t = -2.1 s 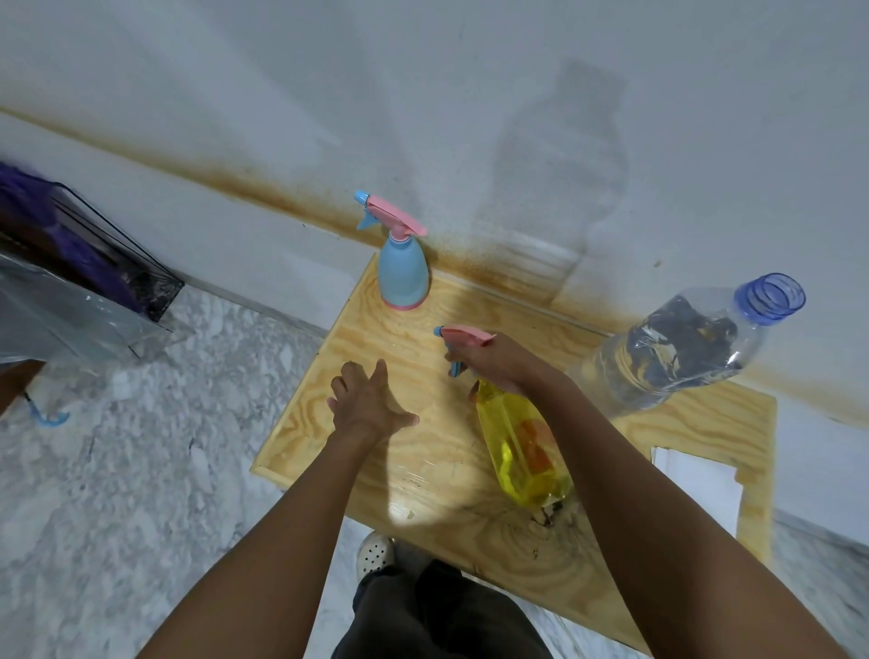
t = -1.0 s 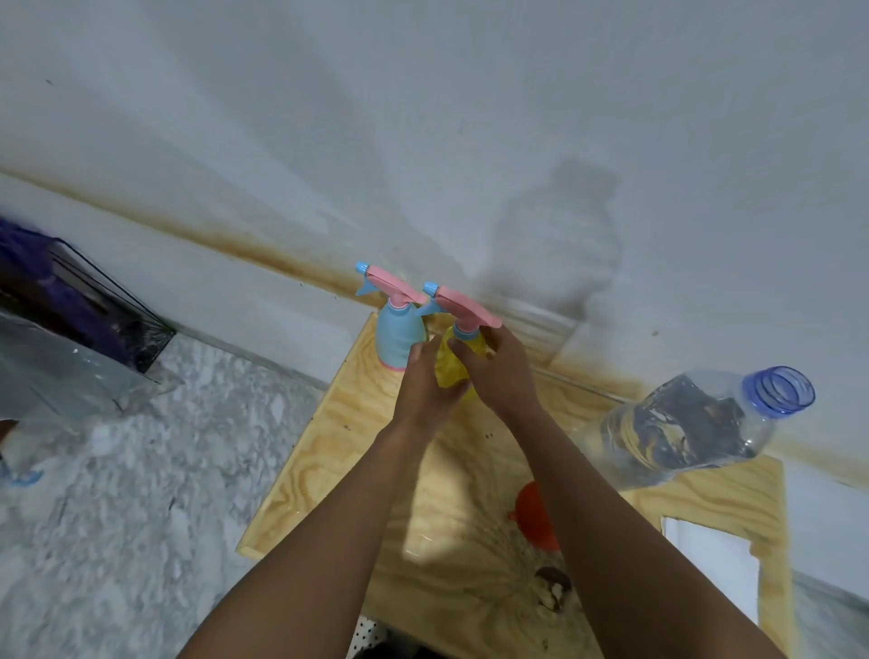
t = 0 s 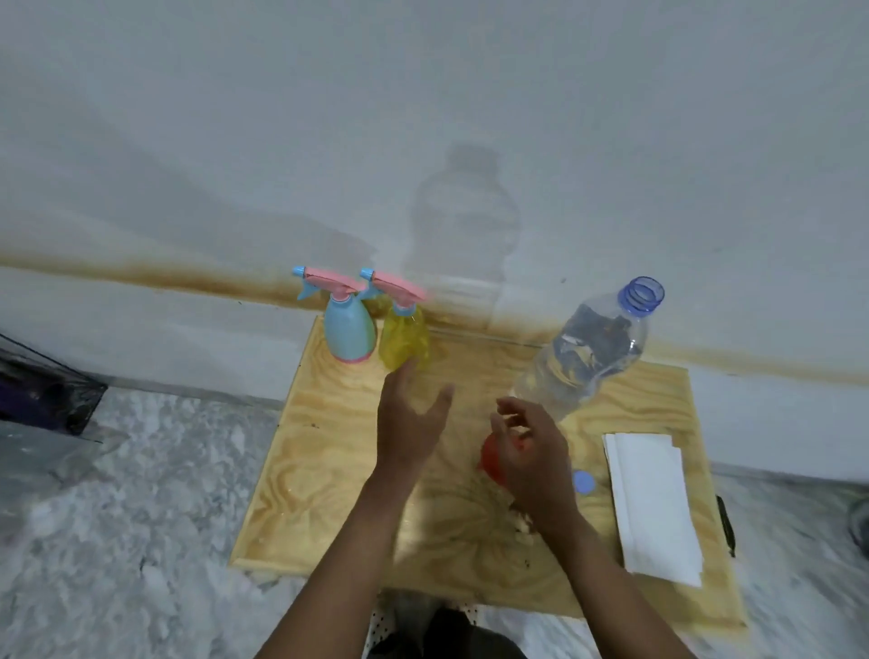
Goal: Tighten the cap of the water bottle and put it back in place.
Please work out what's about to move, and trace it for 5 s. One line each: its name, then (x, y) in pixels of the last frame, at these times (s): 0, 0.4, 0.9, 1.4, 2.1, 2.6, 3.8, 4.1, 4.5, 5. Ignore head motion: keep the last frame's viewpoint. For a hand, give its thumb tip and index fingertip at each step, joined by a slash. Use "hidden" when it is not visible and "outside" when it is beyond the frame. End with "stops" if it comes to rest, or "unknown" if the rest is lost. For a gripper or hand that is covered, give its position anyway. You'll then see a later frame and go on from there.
clear plastic water bottle: (587, 352) (587, 352) (591, 362) (593, 370) (592, 370) (596, 372) stops
blue bottle cap: (582, 481) (582, 481) (582, 473) (708, 301) (639, 284) (638, 284) (633, 288) (637, 286) (637, 289) (631, 290)
left hand: (452, 386)/(418, 357) (663, 367)/(596, 282) (641, 340)/(607, 292) (644, 341)/(611, 291) (640, 337)/(611, 290) (644, 338)/(617, 296) (650, 340)/(614, 288) (644, 339)/(610, 288) (644, 339)/(614, 289) (643, 347)/(600, 281)
right hand: (495, 419)/(497, 401) (585, 490)/(600, 468) (578, 475)/(580, 460) (699, 316)/(702, 279) (632, 290)/(633, 265) (631, 287)/(638, 281) (616, 286)/(624, 265) (628, 299)/(627, 288) (624, 304)/(630, 285) (676, 296)/(657, 273)

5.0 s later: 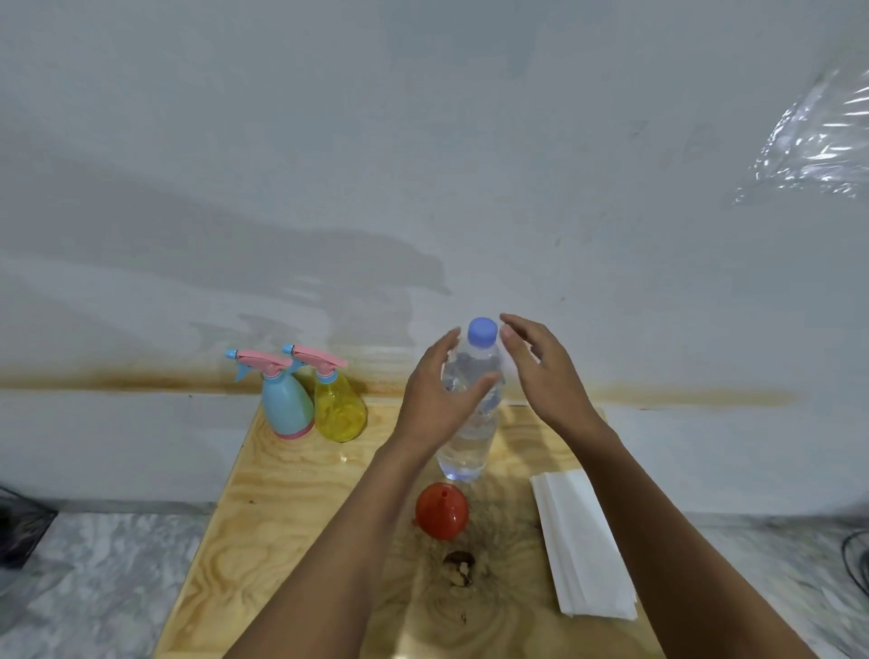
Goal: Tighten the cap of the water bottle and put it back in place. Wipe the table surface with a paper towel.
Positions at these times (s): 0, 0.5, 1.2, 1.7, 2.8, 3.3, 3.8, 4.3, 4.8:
clear plastic water bottle: (471, 405) (472, 399) (471, 392) (465, 346) (459, 353) stops
blue bottle cap: (482, 330) (482, 330) (480, 332) (475, 290) (467, 285) stops
red funnel: (441, 510) (446, 505) (427, 491) (405, 417) (396, 423) stops
white paper towel sheet: (584, 546) (584, 546) (584, 546) (584, 546) (584, 546) (584, 546) (578, 518) (586, 510) (610, 513)
left hand: (494, 373)/(460, 328) (463, 501)/(446, 483) (424, 488)/(419, 479) (400, 410)/(396, 403) (466, 494)/(453, 472) (524, 562)/(505, 513) stops
right hand: (504, 329)/(497, 316) (472, 423)/(507, 372) (453, 403)/(483, 358) (443, 353)/(479, 321) (510, 422)/(524, 400) (565, 538)/(586, 527) (577, 530)/(578, 531) (576, 532)/(577, 533) (640, 521)/(639, 522)

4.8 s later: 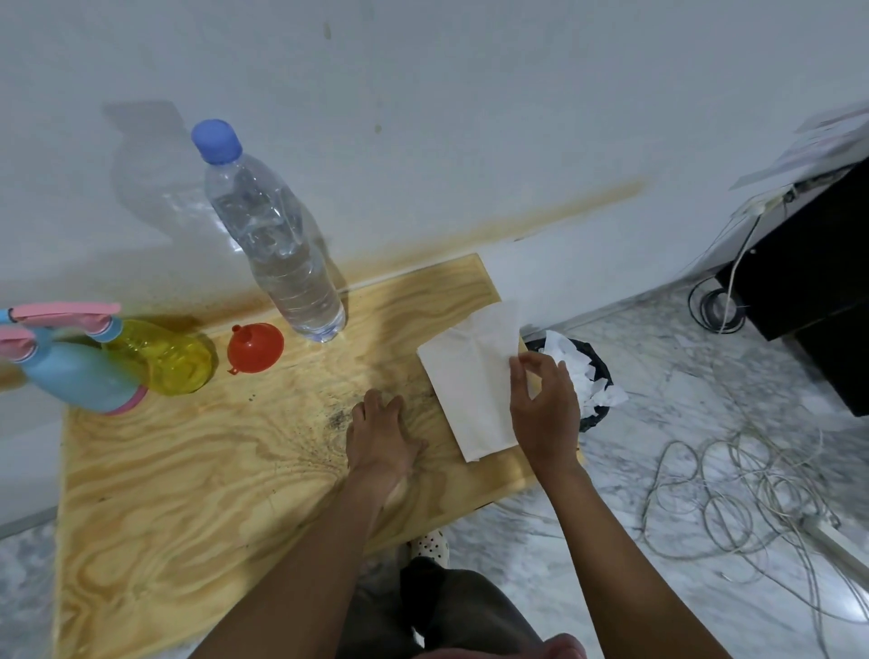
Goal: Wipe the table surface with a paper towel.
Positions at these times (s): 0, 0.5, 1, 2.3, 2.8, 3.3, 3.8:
white paper towel sheet: (483, 370) (505, 345) (482, 349) (223, 502) (140, 506) (130, 454) (142, 428)
left hand: (428, 436)/(398, 397) (428, 436)/(400, 397) (426, 438)/(401, 404) (240, 447)/(250, 437) (120, 495)/(118, 485) (128, 509)/(81, 512) (139, 509)/(62, 502)
right hand: (517, 362)/(518, 362) (520, 334)/(521, 330) (514, 314)/(515, 309) (270, 397)/(275, 397) (200, 458)/(191, 434) (194, 428)/(180, 411) (207, 445)/(201, 420)

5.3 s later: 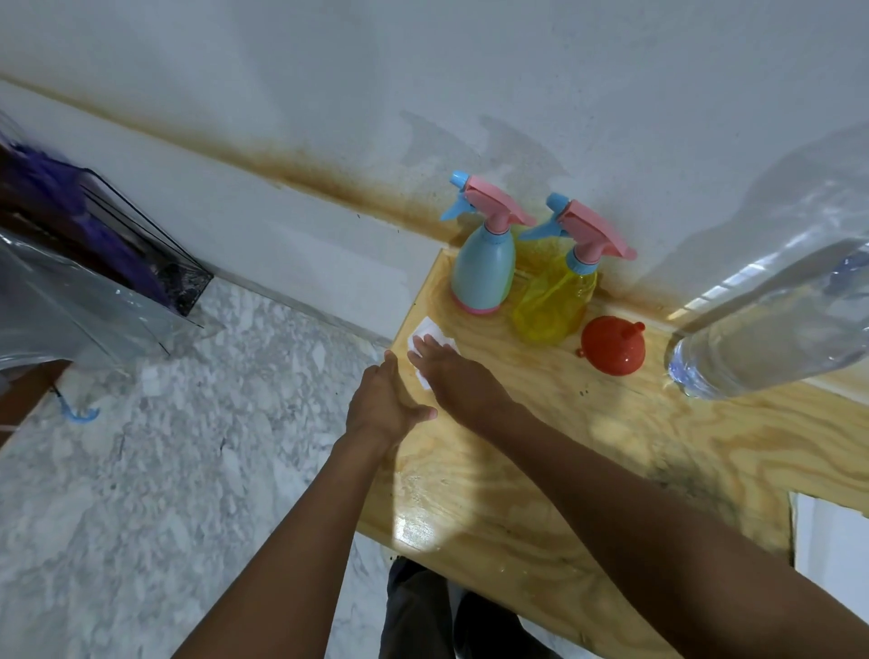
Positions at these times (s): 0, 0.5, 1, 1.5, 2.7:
white paper towel sheet: (429, 345) (441, 348) (443, 319) (471, 355) (859, 640)
left hand: (436, 409)/(385, 348) (435, 408)/(386, 348) (439, 413)/(392, 353) (438, 410)/(389, 351) (755, 576)/(712, 509)
right hand: (435, 370)/(411, 346) (441, 368)/(423, 351) (440, 343)/(426, 314) (456, 371)/(454, 355) (864, 629)/(868, 597)

